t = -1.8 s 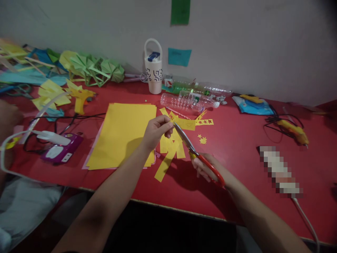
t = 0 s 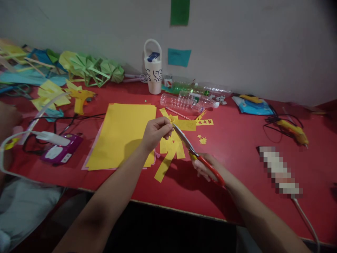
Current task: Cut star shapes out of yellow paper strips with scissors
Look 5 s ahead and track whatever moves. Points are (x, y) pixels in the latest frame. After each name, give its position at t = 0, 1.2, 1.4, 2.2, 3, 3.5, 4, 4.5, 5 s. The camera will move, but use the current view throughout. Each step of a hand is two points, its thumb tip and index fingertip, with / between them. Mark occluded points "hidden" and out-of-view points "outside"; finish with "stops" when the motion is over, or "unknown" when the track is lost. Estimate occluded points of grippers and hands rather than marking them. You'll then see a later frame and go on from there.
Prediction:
red-handled scissors: (197, 155) (196, 155) (196, 155) (195, 156) (196, 156) (196, 156) (196, 156) (196, 156) (206, 142)
yellow paper strip with star cutouts: (184, 125) (182, 117) (182, 116) (180, 117) (180, 117) (181, 118) (181, 118) (181, 119) (187, 133)
left hand: (172, 126)/(170, 132) (175, 127)/(171, 135) (175, 127)/(171, 136) (172, 127)/(168, 131) (173, 128)/(169, 131) (173, 129)/(168, 131) (173, 129)/(168, 131) (173, 130)/(168, 132) (182, 136)/(177, 138)
right hand: (189, 161)/(197, 168) (189, 160)/(197, 169) (190, 160)/(196, 169) (189, 161)/(196, 170) (188, 161)/(197, 170) (187, 162)/(197, 170) (188, 162)/(197, 169) (187, 161)/(198, 169) (198, 147)/(196, 156)

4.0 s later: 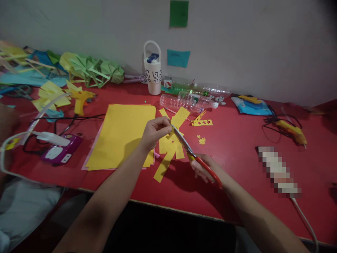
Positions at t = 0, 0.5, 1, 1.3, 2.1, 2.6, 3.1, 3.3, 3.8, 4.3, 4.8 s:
red-handled scissors: (195, 156) (195, 156) (205, 142) (216, 138) (232, 134) (223, 135) (217, 139) (216, 139) (201, 148) (197, 150) (197, 150)
yellow paper strip with star cutouts: (180, 119) (179, 120) (186, 133) (196, 144) (205, 138) (199, 142) (195, 140) (193, 141) (173, 121) stops
left hand: (172, 129)/(167, 132) (172, 130)/(167, 132) (181, 136)/(176, 138) (194, 147)/(189, 149) (192, 145)/(195, 142) (194, 142)/(191, 140) (197, 144)/(191, 147) (197, 145)/(191, 147) (178, 124)/(177, 128) (177, 125)/(177, 132) (178, 125)/(178, 131)
right hand: (187, 162)/(196, 169) (186, 161)/(197, 169) (197, 147)/(195, 156) (200, 142)/(205, 156) (212, 138)/(219, 154) (205, 140)/(211, 149) (200, 143)/(206, 154) (198, 141)/(203, 151) (191, 159)/(200, 160) (187, 161)/(198, 163) (189, 158)/(197, 163)

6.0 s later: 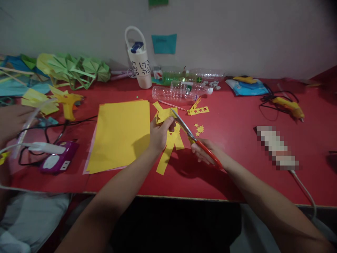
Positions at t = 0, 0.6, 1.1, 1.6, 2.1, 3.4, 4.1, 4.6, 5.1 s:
left hand: (172, 116)/(172, 123) (172, 116)/(173, 123) (168, 115)/(167, 121) (169, 114)/(165, 117) (170, 114)/(168, 120) (169, 119)/(165, 125) (173, 117)/(168, 128) (173, 117)/(172, 125) (173, 117)/(173, 126)

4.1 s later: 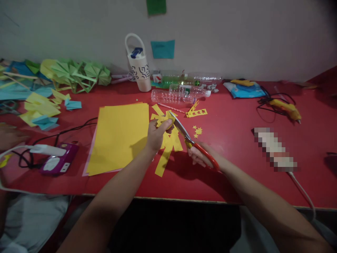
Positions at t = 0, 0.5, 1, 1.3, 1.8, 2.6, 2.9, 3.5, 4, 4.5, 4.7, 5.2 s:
yellow paper strip with star cutouts: (163, 119) (164, 119) (163, 119) (163, 118) (158, 113) (159, 107) (161, 108) (162, 110) stops
left hand: (171, 120)/(166, 131) (171, 120)/(170, 127) (171, 120)/(171, 128) (170, 119)/(169, 129) (166, 115)/(161, 125) (166, 115)/(165, 121) (165, 115)/(165, 122) (166, 119)/(165, 124) stops

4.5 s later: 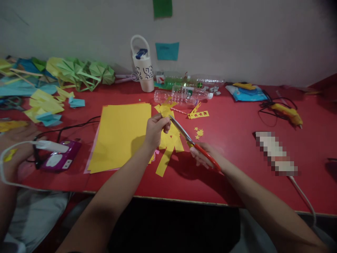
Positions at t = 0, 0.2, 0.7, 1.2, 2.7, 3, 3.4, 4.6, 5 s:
yellow paper strip with star cutouts: (166, 110) (166, 110) (165, 111) (163, 111) (163, 116) (163, 114) (165, 110) (172, 112) (172, 112)

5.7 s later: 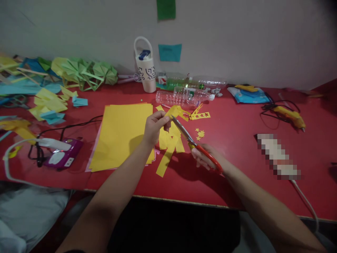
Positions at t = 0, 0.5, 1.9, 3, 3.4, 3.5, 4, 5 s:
yellow paper strip with star cutouts: (176, 111) (176, 113) (173, 110) (174, 110) (173, 110) (173, 111) (175, 115) (175, 118)

